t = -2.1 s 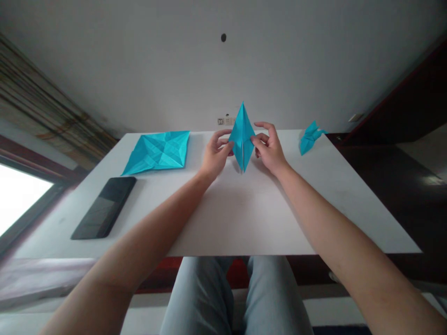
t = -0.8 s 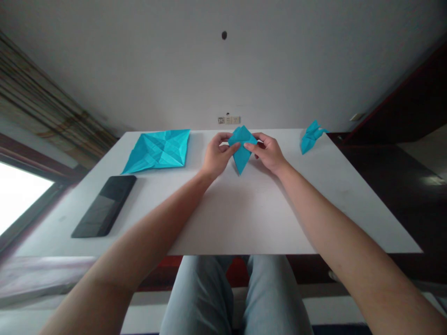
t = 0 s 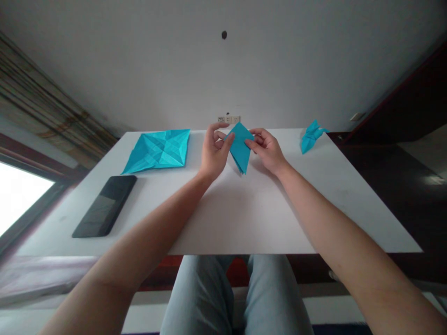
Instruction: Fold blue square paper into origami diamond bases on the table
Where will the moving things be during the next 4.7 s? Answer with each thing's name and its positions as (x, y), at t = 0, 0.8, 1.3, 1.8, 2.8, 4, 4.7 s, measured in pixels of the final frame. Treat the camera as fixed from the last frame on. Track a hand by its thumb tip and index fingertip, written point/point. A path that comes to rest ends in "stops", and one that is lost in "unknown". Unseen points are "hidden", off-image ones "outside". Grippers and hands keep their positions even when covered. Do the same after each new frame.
blue origami paper: (241, 146) (244, 144) (245, 143) (245, 144) (248, 148) (251, 144) (243, 139)
left hand: (235, 135)/(230, 128) (248, 143)/(237, 136) (242, 140)/(237, 144) (240, 139)/(233, 145) (244, 149)/(239, 139) (248, 155)/(245, 133) (242, 144)/(243, 132)
right hand: (244, 141)/(246, 135) (244, 141)/(247, 146) (251, 133)/(246, 146) (245, 138)/(247, 141) (249, 131)/(248, 141) (254, 129)/(246, 130) (245, 155)/(241, 133)

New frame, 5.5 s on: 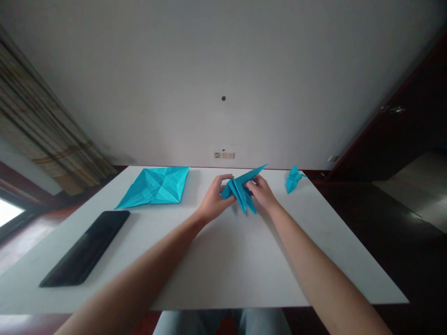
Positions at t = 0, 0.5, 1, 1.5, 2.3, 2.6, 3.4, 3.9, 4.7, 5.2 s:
blue origami paper: (240, 187) (237, 185) (236, 187) (230, 183) (223, 181) (221, 188) (187, 167) (164, 185) (156, 186) (156, 186)
blue origami paper crane: (293, 179) (293, 179) (293, 179) (293, 179) (293, 179) (293, 179) (293, 179) (293, 179) (293, 179) (283, 157)
right hand: (240, 180)/(245, 181) (245, 178)/(246, 179) (251, 178)/(253, 175) (244, 182)/(246, 181) (241, 182)/(247, 185) (238, 186)/(241, 188) (239, 189)/(243, 185) (241, 188)/(244, 183) unknown

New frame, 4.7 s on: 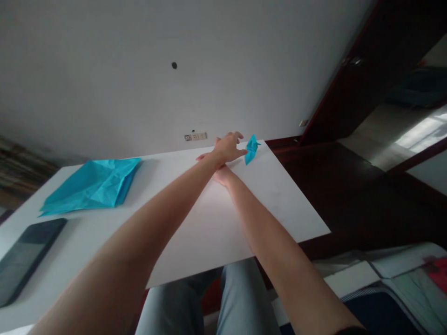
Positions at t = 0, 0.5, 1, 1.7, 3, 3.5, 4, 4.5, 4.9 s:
blue origami paper crane: (251, 149) (233, 128) (210, 150) (168, 190) (171, 176) (179, 169) (177, 168) stops
left hand: (245, 154)/(242, 142) (232, 127)/(225, 130) unknown

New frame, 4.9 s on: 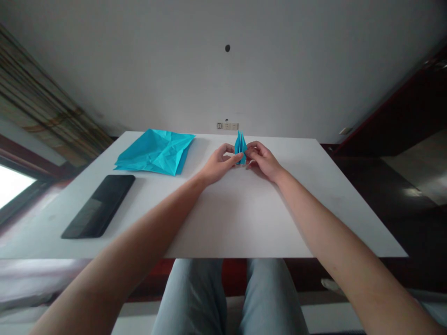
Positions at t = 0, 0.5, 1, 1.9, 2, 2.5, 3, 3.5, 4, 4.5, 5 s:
blue origami paper crane: (240, 148) (242, 147) (238, 144) (240, 146) (239, 145) (237, 145) (240, 147) (240, 148) (243, 147) (238, 142) (230, 147)
left hand: (244, 154)/(237, 154) (242, 151)/(235, 152) (239, 153)/(228, 146) (240, 153)/(233, 153) (239, 151)/(233, 152) (235, 153)/(227, 141) (241, 149)/(236, 153) (245, 156)/(237, 156) (232, 152)/(231, 151) (234, 145)/(227, 146) (230, 135)/(227, 149)
right hand: (243, 151)/(247, 150) (240, 157)/(245, 151) (242, 154)/(246, 150) (241, 153)/(246, 153) (243, 151)/(246, 151) (244, 156)/(246, 149) (243, 152)/(244, 150) (242, 150)/(246, 154) (243, 151)/(248, 153) (250, 149)/(253, 150) (254, 144)/(250, 142)

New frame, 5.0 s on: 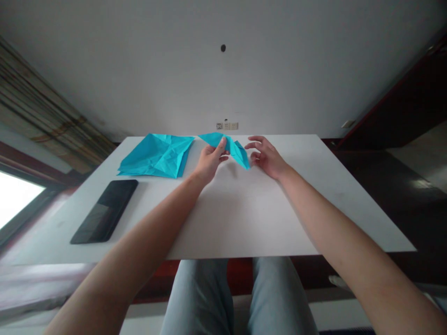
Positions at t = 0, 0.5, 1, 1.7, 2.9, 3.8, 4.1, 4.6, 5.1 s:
blue origami paper crane: (230, 147) (232, 150) (232, 149) (233, 148) (241, 164) (246, 158) (243, 156) (244, 158) (237, 155)
left hand: (228, 135)/(227, 149) (232, 137)/(226, 150) (232, 138)/(225, 147) (236, 149)/(226, 145) (242, 149)/(238, 154) (244, 157)/(240, 148) (242, 162)/(235, 137) (244, 161)/(242, 152) (239, 150)/(225, 141)
right hand: (253, 143)/(249, 141) (245, 153)/(241, 152) (248, 154)/(243, 151) (245, 154)/(241, 150) (243, 155)/(244, 149) (246, 147)/(250, 145) (245, 149)/(248, 148) (246, 147)/(247, 150) (239, 157)/(242, 156)

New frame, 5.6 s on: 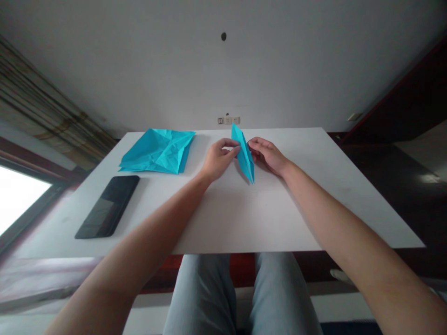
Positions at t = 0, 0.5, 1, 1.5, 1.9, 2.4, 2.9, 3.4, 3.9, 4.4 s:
left hand: (240, 147)/(237, 146) (246, 151)/(240, 145) (246, 148)/(236, 150) (246, 149)/(233, 140) (239, 149)/(235, 136) (240, 156)/(235, 140) (241, 147)/(232, 143) (241, 148)/(232, 148) stops
right hand: (246, 144)/(249, 149) (244, 150)/(249, 148) (247, 146)/(252, 145) (243, 151)/(247, 140) (244, 148)/(251, 132) (243, 148)/(253, 138) (243, 148)/(253, 139) (239, 161)/(253, 144) (242, 151)/(248, 145) (249, 148)/(254, 147)

